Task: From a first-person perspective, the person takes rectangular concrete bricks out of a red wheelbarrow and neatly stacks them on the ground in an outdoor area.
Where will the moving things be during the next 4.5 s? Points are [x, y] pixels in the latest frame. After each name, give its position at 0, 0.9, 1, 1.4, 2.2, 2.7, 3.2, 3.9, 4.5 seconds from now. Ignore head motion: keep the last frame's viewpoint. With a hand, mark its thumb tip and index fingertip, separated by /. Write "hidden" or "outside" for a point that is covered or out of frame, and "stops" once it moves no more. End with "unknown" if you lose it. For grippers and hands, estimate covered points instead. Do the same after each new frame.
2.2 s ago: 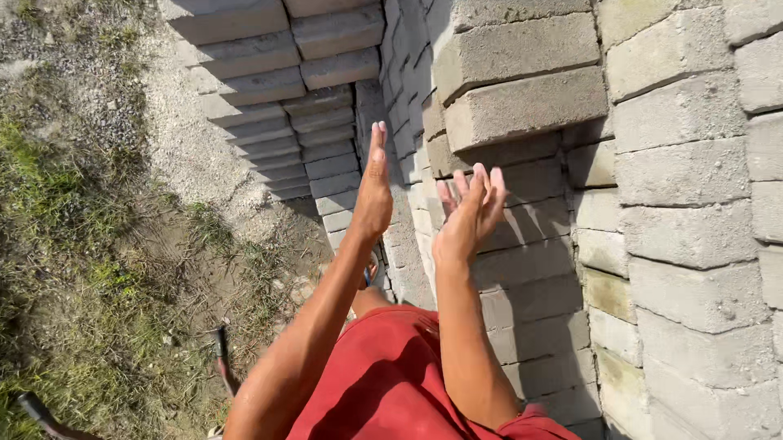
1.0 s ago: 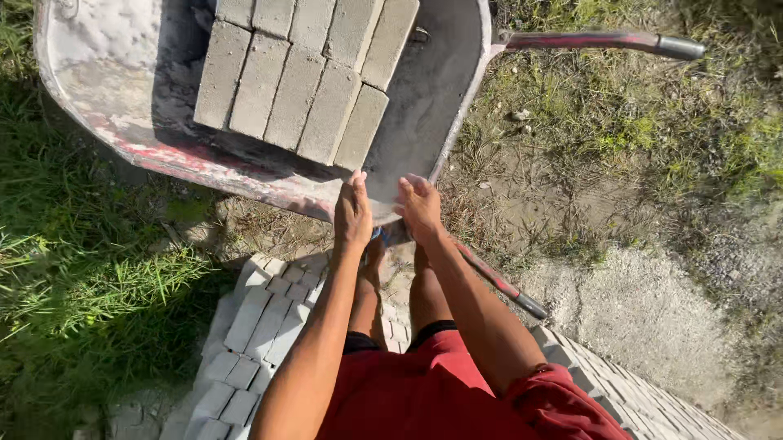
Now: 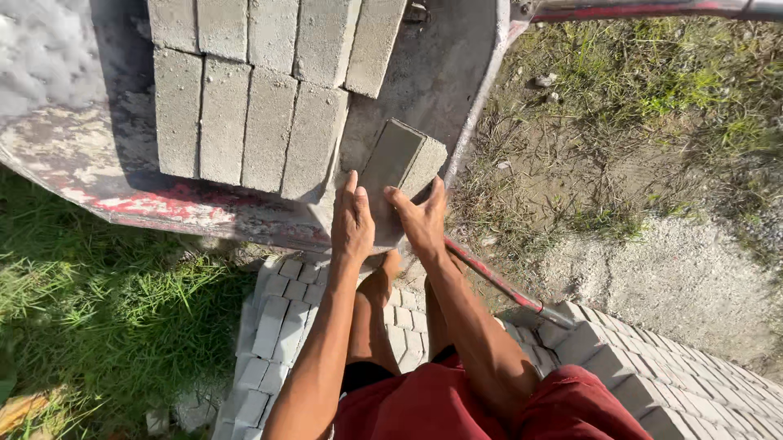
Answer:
gray concrete brick: [399, 169] outside outside outside outside outside stops
gray concrete brick: [376, 44] [376, 44] [376, 44] [376, 44] [376, 44] [376, 44] [376, 44] [376, 44] outside
left hand: [360, 189]/[355, 171] outside outside outside outside outside outside [324, 187]/[341, 162] [354, 2]/outside
right hand: [389, 195]/[426, 180] outside outside outside outside outside outside [401, 193]/[412, 170] outside

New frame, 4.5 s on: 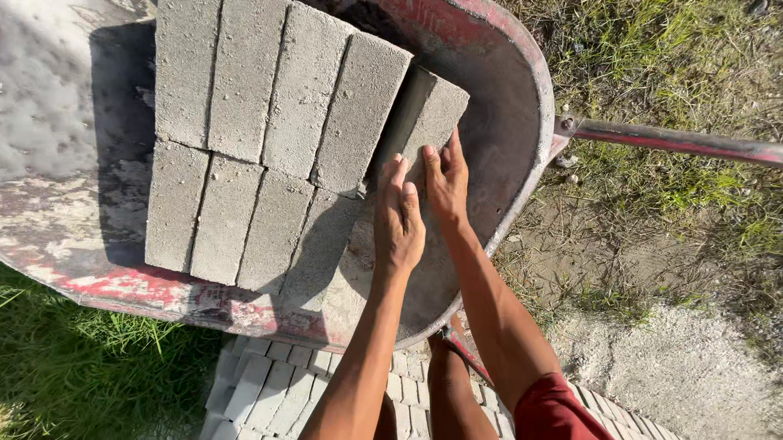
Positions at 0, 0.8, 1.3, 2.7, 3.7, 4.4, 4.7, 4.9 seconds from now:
gray concrete brick: [427, 125] [456, 200] outside outside hidden hidden hidden hidden
left hand: [408, 187]/[406, 159] [403, 239]/[406, 211] outside outside outside outside outside outside
right hand: [430, 150]/[453, 127] [449, 247]/[496, 223] outside outside outside outside outside outside/[158, 437]

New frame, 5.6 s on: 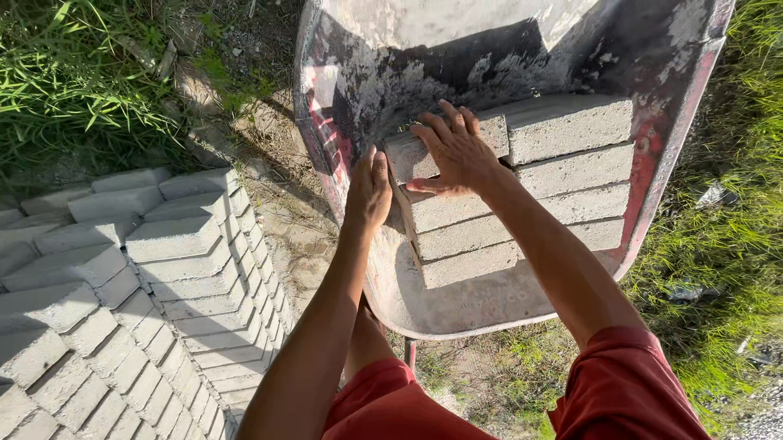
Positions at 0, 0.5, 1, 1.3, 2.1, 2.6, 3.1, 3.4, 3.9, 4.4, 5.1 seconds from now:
gray concrete brick: [445, 149] [420, 156] outside outside outside outside hidden hidden hidden hidden hidden
gray concrete brick: [569, 128] [569, 128] [569, 128] [569, 128] [569, 128] [569, 128] [569, 128] [569, 128] [569, 128] [558, 154] [442, 202]
left hand: [381, 152]/[375, 146] [331, 214]/[341, 205] outside/[182, 439] outside outside outside outside outside [406, 256]/[407, 237] [548, 186]/[529, 138] [428, 228]/[438, 170]
right hand: [407, 189]/[415, 130] [417, 196]/[398, 134] outside outside outside outside outside outside [479, 244]/[478, 230] [559, 218]/[558, 191] [459, 236]/[467, 176]

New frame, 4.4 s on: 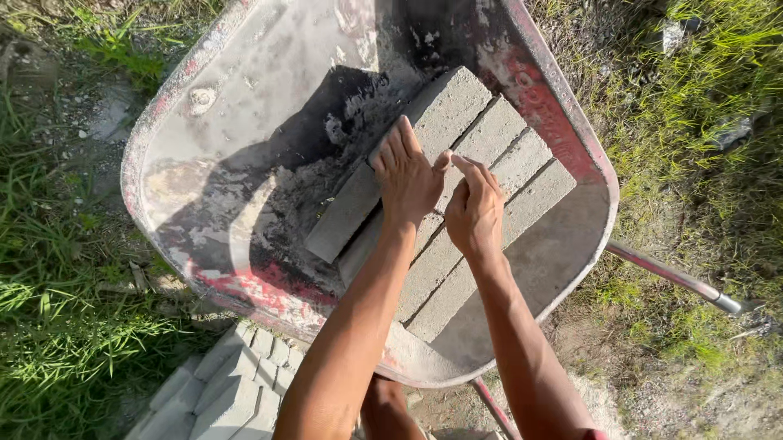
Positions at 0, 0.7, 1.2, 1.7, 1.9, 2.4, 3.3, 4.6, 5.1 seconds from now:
gray concrete brick: [434, 119] [349, 238] outside outside outside outside hidden hidden hidden
gray concrete brick: [344, 213] [344, 213] [344, 213] hidden hidden hidden hidden [373, 187] [361, 209]
left hand: [449, 152]/[403, 123] [363, 272]/[323, 222] outside outside outside outside outside [345, 221]/[339, 216] [328, 271]/[311, 263]
right hand: [471, 178]/[452, 153] [389, 264]/[339, 213] outside outside outside outside outside [378, 232]/[350, 187] [385, 236]/[347, 210]

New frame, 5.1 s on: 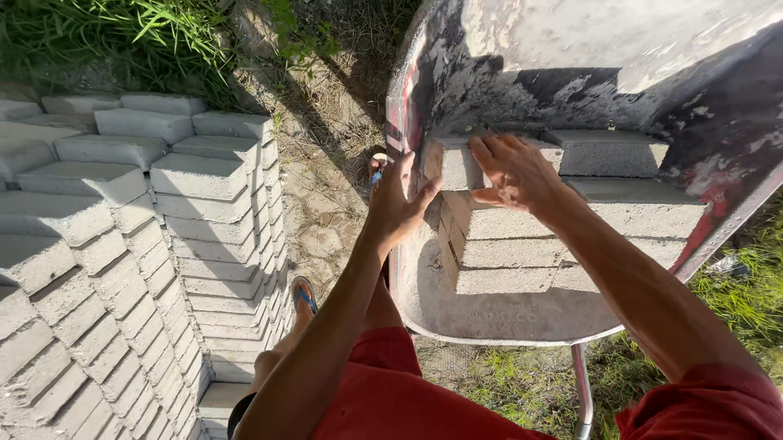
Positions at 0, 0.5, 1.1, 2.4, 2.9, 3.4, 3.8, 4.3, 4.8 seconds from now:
gray concrete brick: [487, 160] [146, 408] outside outside stops
gray concrete brick: [607, 153] [607, 153] [607, 153] [607, 153] [607, 153] [607, 153] [607, 153] [619, 144] [578, 175]
left hand: [442, 180]/[412, 154] [132, 408]/[116, 330] outside outside outside/[135, 437] [473, 275]/[472, 252] [597, 168]/[593, 140] [593, 170]/[610, 117] [542, 214]/[535, 151]
right hand: [474, 196]/[473, 147] [190, 418]/[111, 376] outside outside outside [560, 290]/[569, 269] [691, 202]/[677, 191] [662, 225]/[657, 209] [623, 202]/[660, 195]

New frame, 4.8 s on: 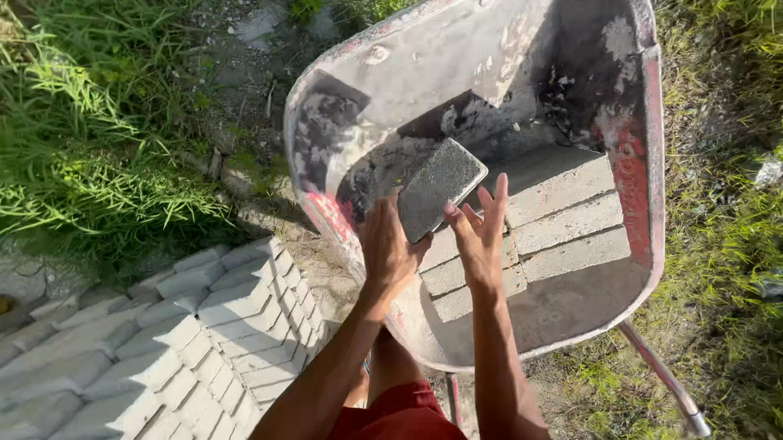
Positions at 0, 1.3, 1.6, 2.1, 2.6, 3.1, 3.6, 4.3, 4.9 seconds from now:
gray concrete brick: [439, 191] outside outside outside hidden hidden hidden hidden hidden
gray concrete brick: [443, 246] [443, 246] [443, 246] [443, 246] [443, 246] [443, 246] [471, 218] [414, 262] outside
left hand: [432, 235]/[396, 189] outside outside outside outside [383, 409]/[383, 391] [480, 245]/[446, 208] [398, 287]/[395, 253] outside
right hand: [448, 207]/[506, 178] outside outside outside outside [443, 401]/[444, 376] [520, 290]/[524, 272] [428, 300]/[393, 247] outside

